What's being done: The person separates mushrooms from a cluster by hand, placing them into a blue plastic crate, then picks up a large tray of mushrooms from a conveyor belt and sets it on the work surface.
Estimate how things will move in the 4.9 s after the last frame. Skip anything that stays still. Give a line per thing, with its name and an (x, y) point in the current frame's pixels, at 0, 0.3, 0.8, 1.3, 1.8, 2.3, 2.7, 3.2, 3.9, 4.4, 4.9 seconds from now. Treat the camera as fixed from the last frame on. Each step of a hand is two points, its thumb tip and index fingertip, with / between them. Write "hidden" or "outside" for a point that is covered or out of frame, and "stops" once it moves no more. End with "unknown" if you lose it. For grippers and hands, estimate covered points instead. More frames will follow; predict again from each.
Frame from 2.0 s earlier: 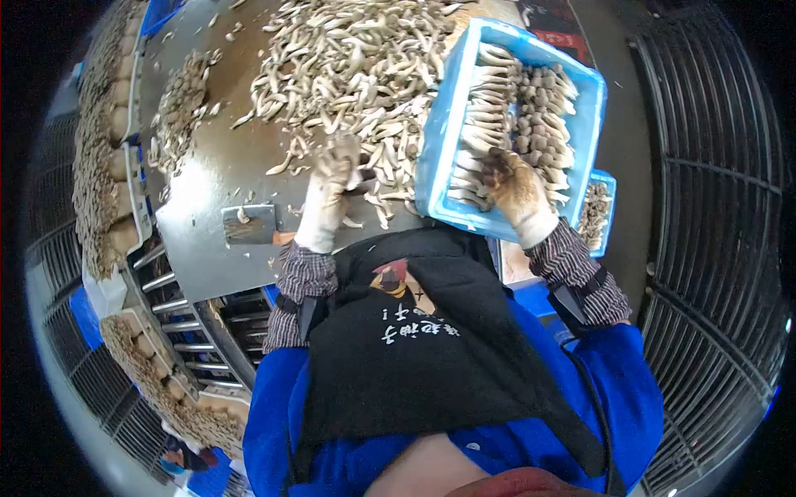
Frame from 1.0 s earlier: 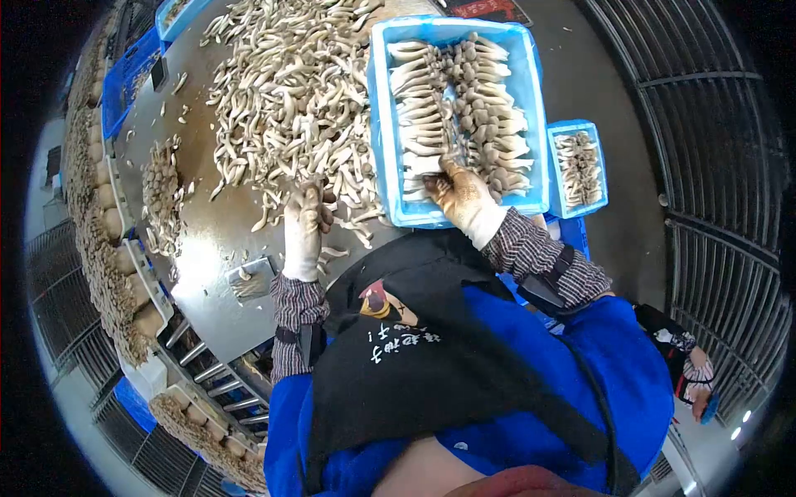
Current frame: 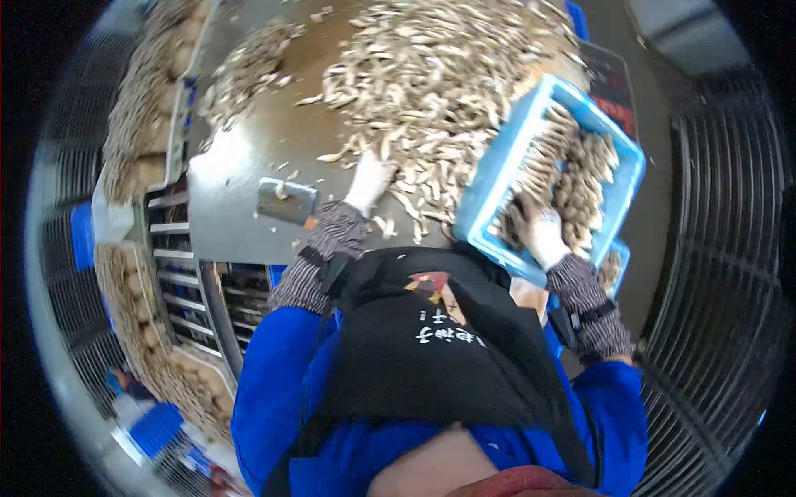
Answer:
large brown mushroom cluster: (255, 62) (255, 62) (255, 62) (255, 62) (263, 66) (273, 61) stops
small brown mushroom cluster: hidden hidden hidden hidden hidden hidden hidden (391, 106) (369, 136) (352, 143) (346, 138)
left hand: (393, 160)/(380, 135) (377, 152)/(375, 131) (254, 140)/(241, 137) (200, 104)/(191, 104) (242, 108)/(237, 102) (287, 154)/(283, 152) (252, 199)/(254, 194) (265, 237)/(248, 236) (384, 157)/(364, 127) (374, 159)/(350, 133) (371, 152)/(351, 132)
right hand: (516, 208)/(519, 202) (477, 202)/(476, 189) (405, 208)/(405, 204) (299, 28)/(274, 16) (304, 62)/(298, 43) (396, 123)/(420, 110) (402, 107)/(374, 107) (401, 110)/(392, 97) (380, 149)/(380, 126) (383, 150)/(373, 134) (371, 137)/(372, 132)

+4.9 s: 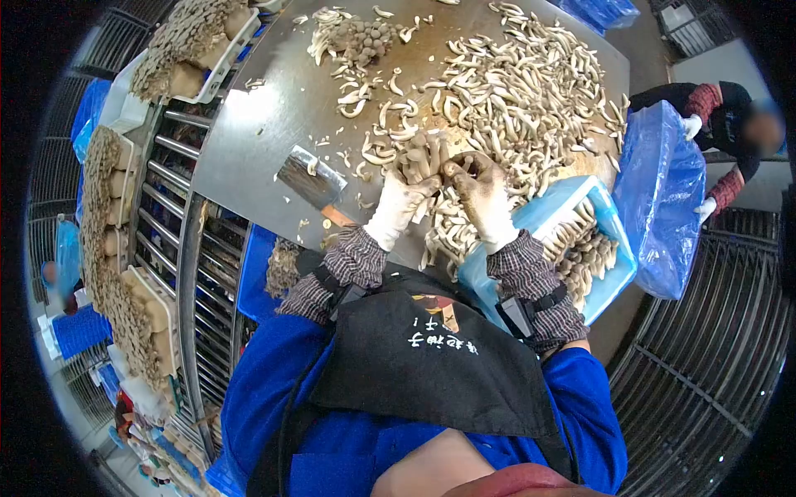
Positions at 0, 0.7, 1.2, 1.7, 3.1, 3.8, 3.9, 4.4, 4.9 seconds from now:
small brown mushroom cluster: (422, 159) (421, 158) (441, 166) (417, 162) (420, 172) (403, 143) (407, 130) hidden hidden
left hand: (435, 182)/(424, 154) (427, 167)/(420, 149) (446, 177)/(444, 161) (429, 177)/(432, 166) (425, 164)/(427, 158) (410, 151)/(409, 144) (416, 133)/(411, 126) (330, 49)/(319, 32) (370, 121)/(363, 109)
right hand: (450, 173)/(450, 167) (477, 162)/(484, 151) (456, 173)/(455, 164) (467, 169)/(470, 160) (485, 160)/(482, 155) (412, 140)/(416, 138) (431, 124)/(436, 118) (408, 131)/(412, 107) (434, 145)/(430, 130)

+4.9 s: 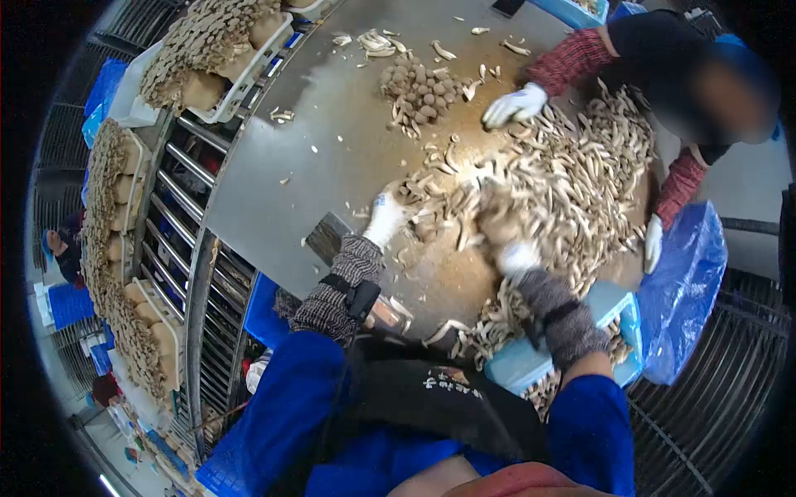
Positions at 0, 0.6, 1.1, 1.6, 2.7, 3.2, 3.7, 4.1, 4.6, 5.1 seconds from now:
large brown mushroom cluster: (418, 92) (418, 92) (418, 92) (418, 92) (443, 167) (448, 259) stops
handful of loose mushrooms: hidden hidden hidden (379, 45) (379, 45) (379, 45) (379, 45) (379, 45) (414, 54) (482, 155)
left hand: (421, 202)/(413, 183) (490, 264)/(489, 256) (498, 265)/(502, 247) (513, 234)/(520, 216) (412, 131)/(407, 124) (498, 232)/(503, 207) (494, 216)/(501, 185) (373, 75)/(360, 61) (442, 75)/(425, 51) (488, 158)/(489, 144)
right hand: (487, 246)/(486, 225) (515, 279)/(517, 258) (521, 275)/(525, 251) (526, 234)/(542, 216) (456, 175)/(477, 150) (518, 221)/(513, 214) (530, 197)/(536, 193) (436, 134)/(433, 111) (500, 173)/(500, 170) (519, 194)/(519, 194)

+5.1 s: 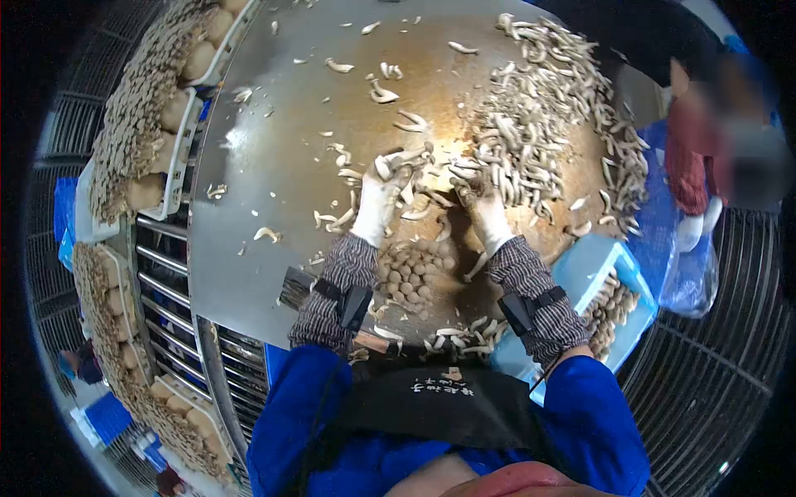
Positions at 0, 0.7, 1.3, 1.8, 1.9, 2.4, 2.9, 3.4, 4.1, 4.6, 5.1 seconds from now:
few white-stemmed mushrooms: hidden hidden hidden (493, 136) (501, 148) (570, 262) (575, 365) (568, 324) hidden hidden hidden
handful of loose mushrooms: (403, 163) (451, 184) (419, 174) hidden hidden hidden hidden hidden hidden hidden hidden
left hand: (406, 166)/(404, 150) (467, 213)/(468, 212) (411, 179)/(413, 172) (428, 170)/(422, 163) (428, 173)/(424, 169) (431, 200)/(426, 182) (413, 236)/(402, 216) (440, 261)/(431, 218) (363, 329)/(346, 310) (362, 363)/(342, 352) (402, 317)/(396, 303)
right hand: (457, 187)/(460, 185) (513, 206)/(507, 199) (466, 181)/(466, 164) (504, 140)/(507, 127) (515, 148)/(512, 138) (589, 283)/(573, 256) (576, 369)/(573, 367) (557, 343)/(563, 330) (465, 293)/(470, 263) (469, 286)/(475, 273) (531, 184)/(530, 174)

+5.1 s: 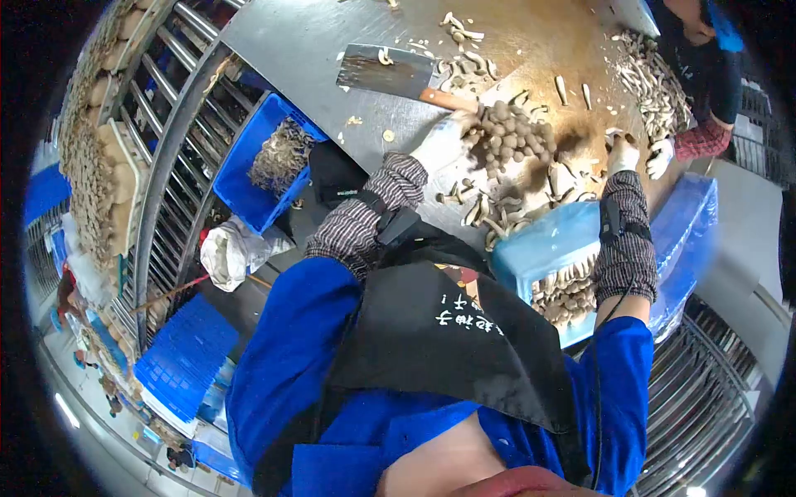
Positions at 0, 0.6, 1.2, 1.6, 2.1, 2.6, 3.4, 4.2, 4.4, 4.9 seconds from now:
cleaver with wooden handle: (392, 75) (392, 75) (392, 75) (392, 75) (392, 75) (392, 75) (392, 75) (391, 68) (379, 76) outside
large white tray of mushrooms: (99, 193) (99, 193) (99, 193) (99, 193) (99, 193) (99, 193) (99, 193) (99, 193) (110, 181) (105, 177)
large brown mushroom cluster: (510, 137) (510, 137) (531, 139) (505, 151) (527, 161) (573, 140) (520, 132) hidden hidden hidden
left hand: (468, 138)/(472, 122) (297, 112)/(283, 100) (513, 170)/(505, 136) (495, 183)/(487, 130) (543, 136)/(534, 121) (568, 155)/(562, 136) (295, 162)/(301, 159) (171, 184)/(169, 183) (150, 193)/(151, 196) (148, 191)/(146, 195)
right hand: (615, 133)/(616, 129) (529, 155)/(544, 114) (555, 163)/(567, 146) (553, 155)/(572, 136) (584, 149)/(572, 146) (609, 161)/(606, 140) (521, 163)/(538, 125) (432, 109)/(432, 80) (420, 112)/(433, 90) (389, 41)/(398, 30)

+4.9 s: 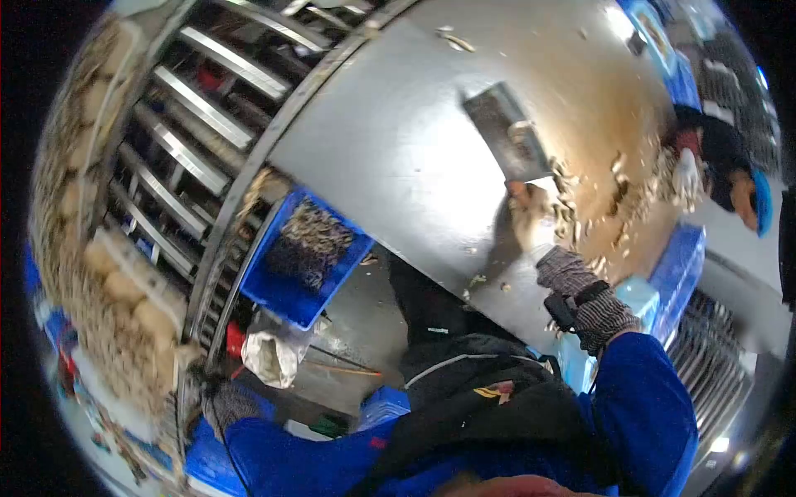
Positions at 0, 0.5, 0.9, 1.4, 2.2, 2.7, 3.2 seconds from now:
cleaver with wooden handle: (509, 139) (486, 155) (492, 145) (478, 133) (422, 114) (500, 251) (653, 298)
large white tray of mushrooms: (124, 329) (116, 296) (112, 235) (149, 175) (255, 239) (388, 286) (639, 446)
left hand: (185, 331)/(184, 334) (195, 299)/(187, 294) (222, 227)/(204, 229) (238, 254)/(242, 240) (378, 358)/(383, 351) (361, 402)/(365, 396) (452, 467)/(410, 465)
right hand: (517, 205)/(525, 190) (504, 212)/(519, 193) (500, 217)/(507, 199) (490, 192)/(500, 183) (443, 175)/(400, 178) (463, 318)/(456, 294) (615, 355)/(619, 341)

